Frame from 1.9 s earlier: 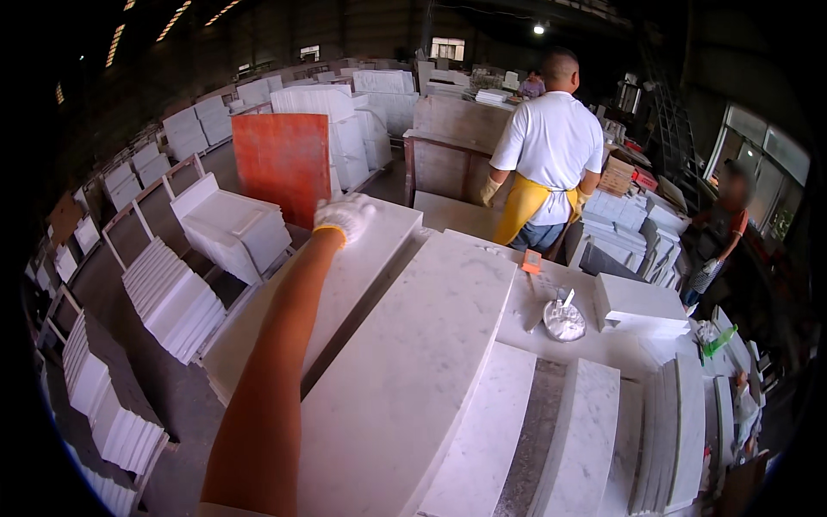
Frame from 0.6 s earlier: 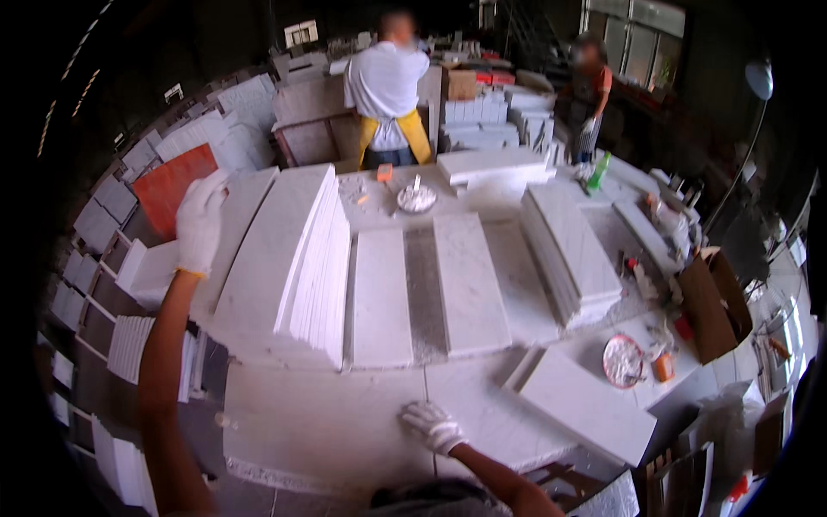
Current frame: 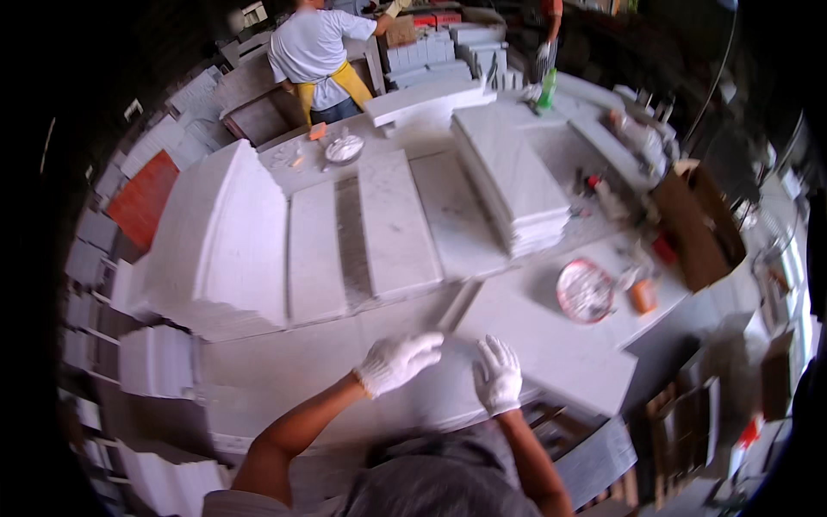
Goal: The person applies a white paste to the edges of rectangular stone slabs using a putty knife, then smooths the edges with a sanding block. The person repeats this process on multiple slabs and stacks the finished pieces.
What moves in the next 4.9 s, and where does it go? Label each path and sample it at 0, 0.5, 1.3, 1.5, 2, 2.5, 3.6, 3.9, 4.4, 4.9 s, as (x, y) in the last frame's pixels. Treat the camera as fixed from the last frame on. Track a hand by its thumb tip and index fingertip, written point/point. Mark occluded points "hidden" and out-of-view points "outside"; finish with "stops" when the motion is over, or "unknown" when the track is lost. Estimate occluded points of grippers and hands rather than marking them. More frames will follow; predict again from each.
left hand: (437, 357)/(437, 339) (520, 356)/(527, 328) (454, 334)/(435, 309) (414, 351)/(395, 330) (435, 390)/(433, 371) (476, 399)/(477, 386) (459, 381)/(451, 366) (486, 406)/(492, 379) (374, 409)/(351, 391) (404, 390)/(395, 371)
right hand: (473, 363)/(478, 343) (620, 377)/(632, 366) (597, 372)/(614, 353) (567, 361)/(585, 341) (474, 337)/(484, 311) (572, 379)/(587, 359) (466, 399)/(461, 390) (481, 390)/(466, 363) (433, 368)/(407, 379) (414, 392)/(399, 395)

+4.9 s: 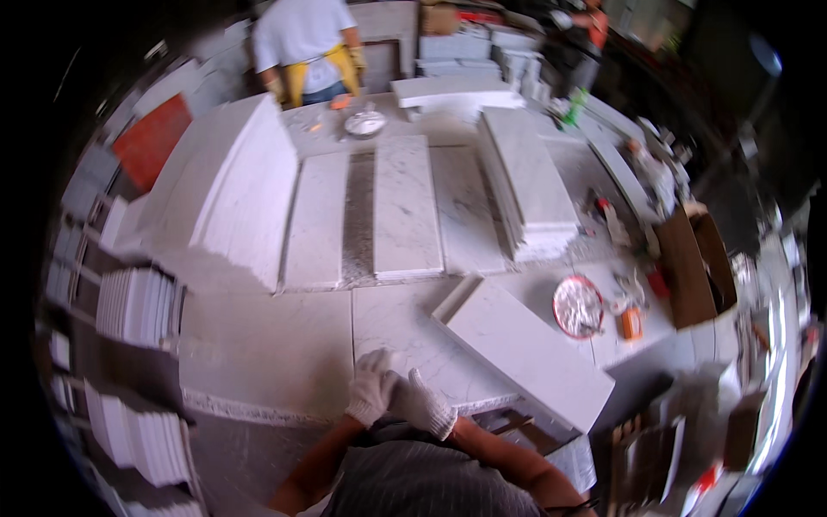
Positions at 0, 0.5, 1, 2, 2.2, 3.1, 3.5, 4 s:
small white squeeze bottle: (619, 305) (619, 305) (619, 305) (624, 322) (606, 345) (502, 371) (500, 382) (501, 381)
left hand: (393, 374)/(387, 352) (415, 374)/(423, 366) (480, 386)/(482, 378) (556, 388)/(554, 376) (575, 379)/(570, 351) (521, 383)/(517, 371) (511, 389)/(508, 381) (514, 388)/(509, 378)
right hand: (403, 378)/(385, 378) (436, 379)/(428, 378) (597, 365)/(603, 363) (621, 315)/(637, 302) (600, 344)/(610, 326) (600, 358)/(617, 344) (592, 331)/(599, 320) (592, 331)/(591, 327)

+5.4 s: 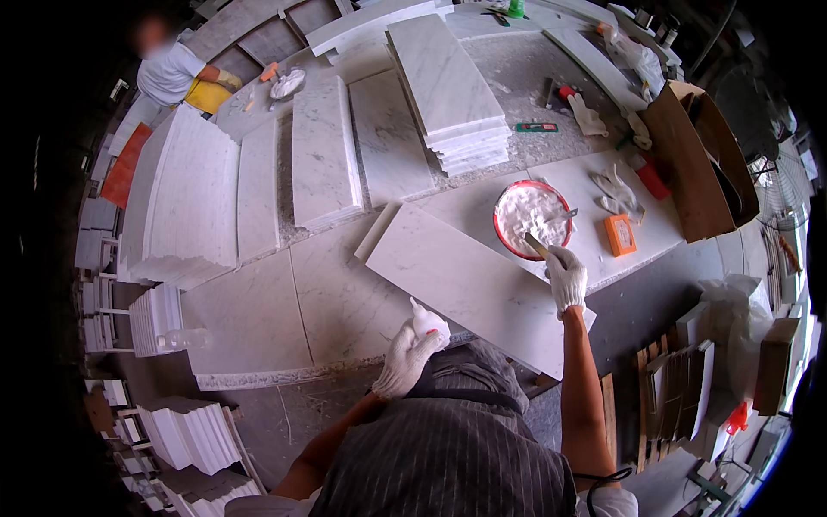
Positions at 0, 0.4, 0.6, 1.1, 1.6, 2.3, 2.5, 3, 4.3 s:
small white squeeze bottle: (429, 324) (419, 319) (416, 316) (400, 305) (402, 310) (427, 304) stops
flat metal putty blade: (538, 246) (538, 246) (538, 246) (477, 277) (459, 281) (495, 273) (496, 270) (492, 273) (485, 288)
left hand: (438, 335)/(437, 326) (427, 328)/(425, 320) (425, 325)/(424, 317) (410, 313)/(410, 306) (409, 317)/(408, 312) (439, 315)/(433, 300) stops
right hand: (550, 256)/(549, 251) (552, 257)/(552, 251) (552, 258)/(551, 252) (497, 283)/(495, 278) (481, 293)/(482, 282) (491, 291)/(487, 280) (495, 287)/(492, 283) (492, 289)/(488, 279) (489, 297)/(490, 280)

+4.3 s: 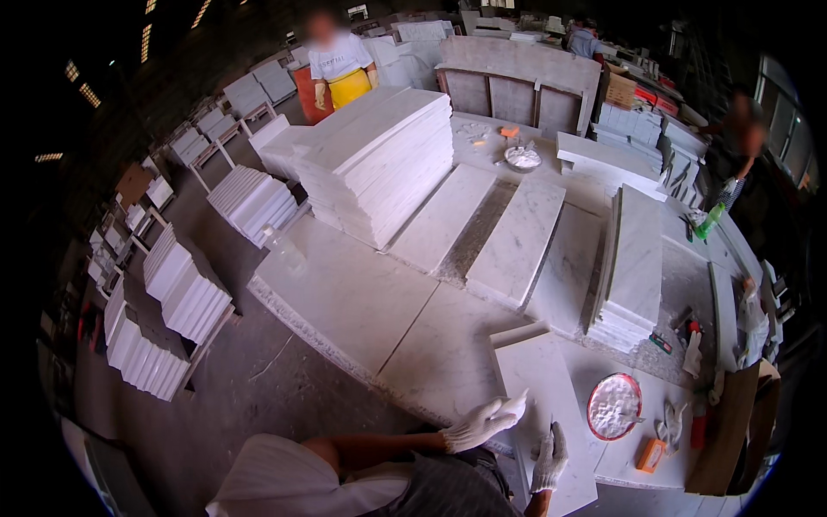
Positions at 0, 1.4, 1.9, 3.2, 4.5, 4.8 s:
small white squeeze bottle: (513, 407) (509, 408) (507, 407) (493, 387) (493, 392) (497, 395)
flat metal putty blade: (550, 428) (542, 425) (541, 423) (541, 429) (533, 418) (535, 405)
left hand: (514, 419)/(510, 409) (513, 420)/(507, 411) (508, 415)/(508, 409) (493, 394)/(493, 393) (495, 398)/(494, 398) (496, 403)/(493, 401)
right hand: (547, 436)/(554, 425) (545, 436)/(551, 426) (543, 435)/(547, 427) (537, 441)/(545, 426) (529, 431)/(536, 414) (530, 419)/(538, 403)

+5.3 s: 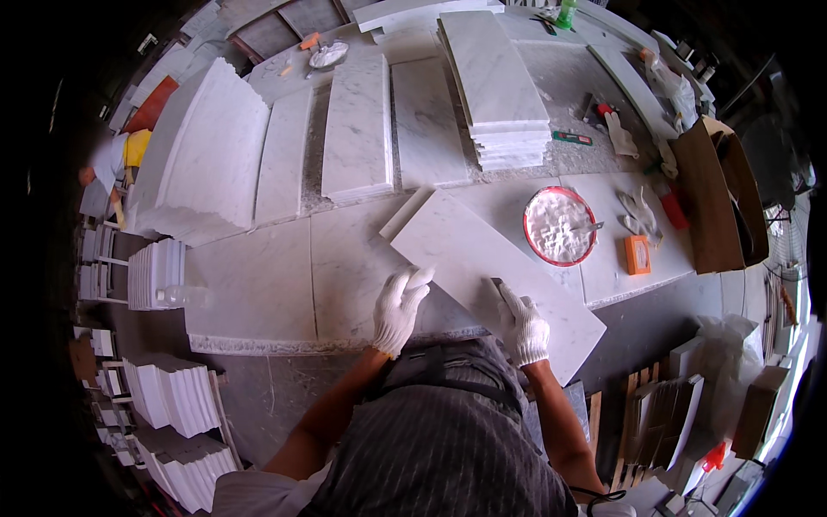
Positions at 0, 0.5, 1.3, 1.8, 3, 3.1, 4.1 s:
small white squeeze bottle: (416, 279) (433, 273) stops
left hand: (425, 288)/(416, 272) (433, 280)/(432, 260) (434, 282)/(436, 263) stops

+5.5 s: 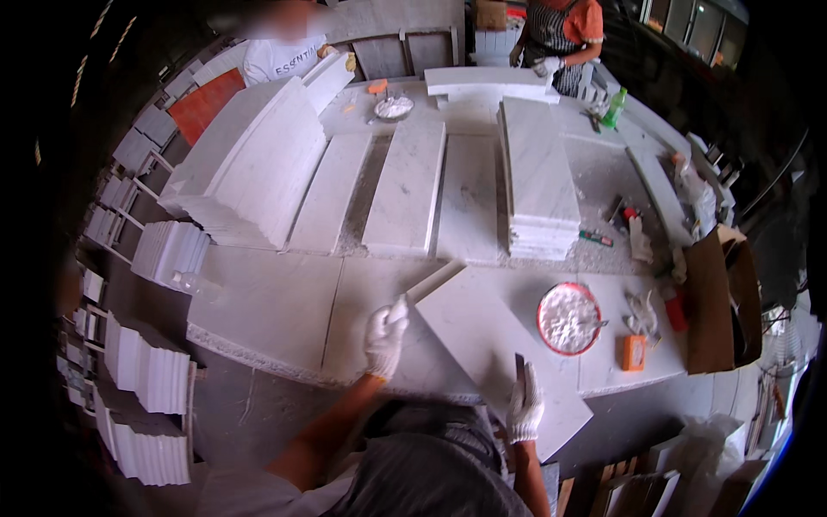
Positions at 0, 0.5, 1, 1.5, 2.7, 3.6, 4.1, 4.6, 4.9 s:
small white squeeze bottle: (395, 314) (368, 317) stops
left hand: (405, 321)/(393, 311) (379, 316)/(370, 310) stops

